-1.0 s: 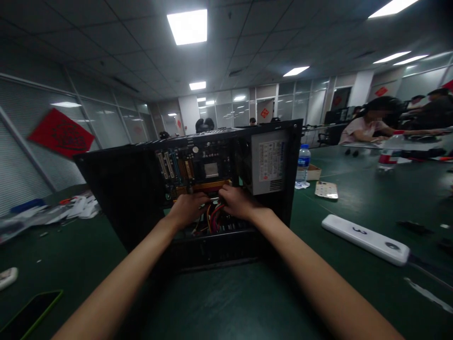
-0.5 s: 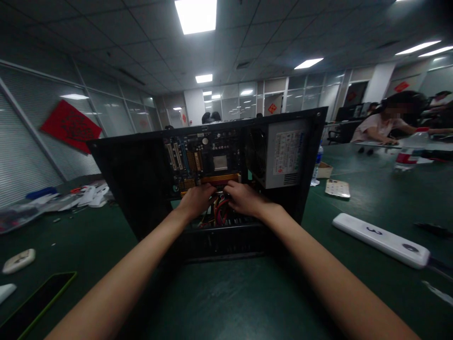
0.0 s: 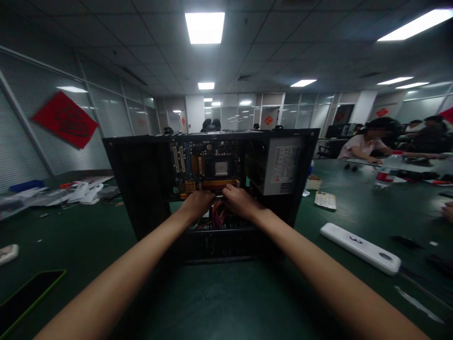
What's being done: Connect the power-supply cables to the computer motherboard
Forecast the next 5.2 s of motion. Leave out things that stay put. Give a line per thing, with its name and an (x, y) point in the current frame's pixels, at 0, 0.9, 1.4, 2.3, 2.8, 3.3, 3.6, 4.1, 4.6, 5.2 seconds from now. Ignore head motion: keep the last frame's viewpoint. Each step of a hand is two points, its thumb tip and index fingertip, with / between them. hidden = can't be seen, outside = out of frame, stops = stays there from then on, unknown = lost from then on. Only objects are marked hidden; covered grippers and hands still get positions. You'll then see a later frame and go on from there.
left hand: (213, 200)/(215, 200) (213, 201)/(216, 199) (215, 198)/(215, 198) (215, 196)/(214, 198) (206, 194)/(204, 199) (212, 207)/(212, 210) (220, 201)/(213, 218) (213, 204)/(213, 212) (211, 221)/(216, 217) (204, 216)/(201, 222)
right hand: (227, 200)/(224, 198) (228, 198)/(224, 197) (229, 202)/(224, 197) (233, 199)/(229, 199) (230, 196)/(228, 200) (230, 199)/(227, 199) (231, 199)/(229, 201) (230, 198)/(229, 201) (212, 218)/(212, 220) (216, 211)/(217, 219)

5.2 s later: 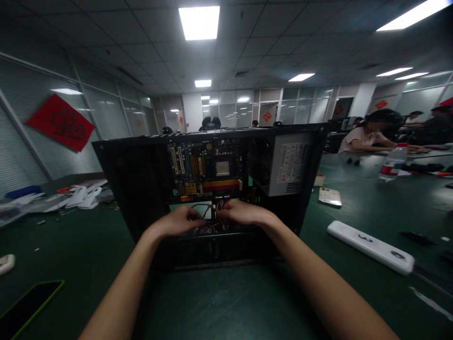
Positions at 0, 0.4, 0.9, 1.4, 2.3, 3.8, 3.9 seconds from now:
yellow and black cable with small white plug: (201, 208) (201, 208) (201, 206) (204, 209) (201, 205) (197, 196) (198, 193)
left hand: (206, 219)/(203, 225) (208, 231)/(207, 235) (202, 209)/(201, 204) (203, 230)/(210, 215) (202, 216)/(205, 206) (183, 198)/(196, 194) (184, 193)/(197, 189)
right hand: (219, 213)/(220, 221) (217, 215)/(218, 222) (220, 222)/(218, 220) (217, 224)/(218, 223) (217, 223)/(217, 223) (223, 228)/(228, 232) (233, 224)/(242, 231)

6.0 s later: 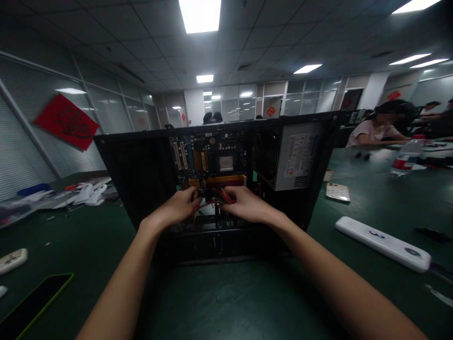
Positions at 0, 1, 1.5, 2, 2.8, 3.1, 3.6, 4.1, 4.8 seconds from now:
multicolored power cable bundle with black connector: (220, 195) (224, 176) (221, 180) (219, 185) (223, 189) (225, 187) (222, 191) (221, 198) (224, 200)
yellow and black cable with small white plug: (200, 195) (193, 176) hidden hidden hidden hidden hidden hidden hidden
left hand: (204, 199)/(199, 203) (192, 176)/(191, 174) (192, 202)/(209, 203) (208, 205)/(210, 185) (220, 192)/(220, 176) (217, 195)/(218, 171) (215, 197)/(225, 177) (219, 213)/(226, 177) (223, 217)/(230, 177)
right hand: (222, 206)/(221, 205) (222, 181)/(227, 179) (217, 186)/(221, 182) (224, 172)/(227, 185) (221, 177)/(223, 193) (221, 181)/(220, 189) (218, 186)/(214, 182) (215, 198)/(202, 186) (221, 214)/(203, 190)

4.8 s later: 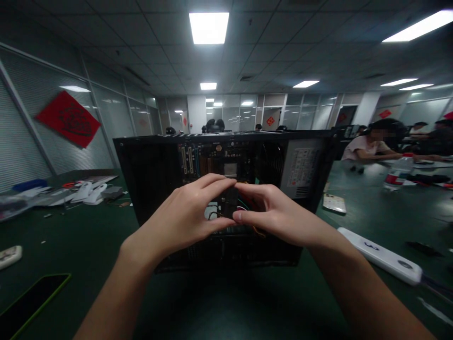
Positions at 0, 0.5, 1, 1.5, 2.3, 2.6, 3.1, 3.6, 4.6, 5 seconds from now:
left hand: (231, 221)/(239, 183) (230, 216)/(240, 179) (229, 215)/(240, 180) (231, 212)/(246, 180) (226, 216)/(240, 185) (225, 216)/(238, 184) (227, 222)/(237, 189) (216, 216)/(220, 185) (218, 208)/(220, 197) (215, 206)/(219, 201)
right hand: (230, 218)/(213, 194) (230, 211)/(214, 181) (233, 210)/(220, 176) (231, 209)/(218, 177) (233, 218)/(218, 181) (234, 215)/(220, 180) (231, 215)/(219, 181) (235, 196)/(220, 178) (239, 198)/(232, 196) (238, 205)/(232, 204)

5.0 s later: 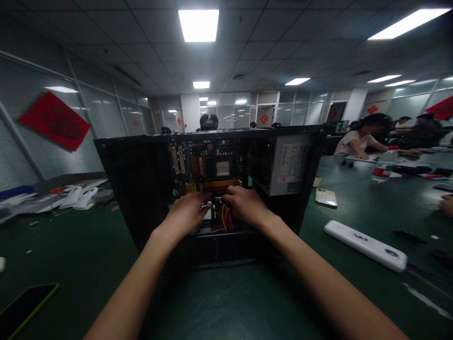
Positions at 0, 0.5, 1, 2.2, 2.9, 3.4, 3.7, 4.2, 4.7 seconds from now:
yellow and black cable with small white plug: hidden hidden hidden hidden (201, 211) (202, 212) (197, 210) (190, 206) (195, 208)
left hand: (208, 206)/(212, 201) (216, 208)/(219, 200) (212, 204)/(215, 205) (216, 203)/(219, 204) (195, 213)/(197, 213) (198, 236)/(199, 230) (189, 227)/(194, 222) (184, 209)/(188, 212) (192, 213)/(202, 207)

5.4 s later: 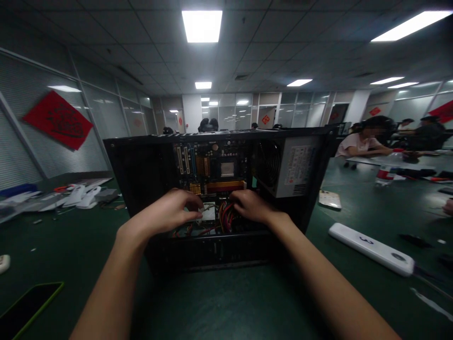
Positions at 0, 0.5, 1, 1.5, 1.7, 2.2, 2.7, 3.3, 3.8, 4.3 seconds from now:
yellow and black cable with small white plug: (202, 209) (215, 204) (222, 191) (225, 192) (225, 192) (221, 197) (219, 191) (218, 190) (223, 190) (209, 192)
left hand: (202, 215)/(205, 212) (219, 208)/(220, 205) (223, 190)/(225, 187) (224, 197)/(227, 198) (218, 196)/(223, 197) (220, 202)/(224, 204) (222, 193)/(226, 191) (223, 191)/(230, 186) (222, 200)/(228, 193) (199, 205)/(202, 208)
right hand: (236, 205)/(230, 202) (235, 204)/(229, 204) (225, 198)/(215, 183) (228, 195)/(224, 190) (226, 198)/(225, 187) (225, 203)/(224, 204) (227, 199)/(223, 195) (229, 198)/(215, 189) (237, 185)/(230, 183) (235, 195)/(225, 195)

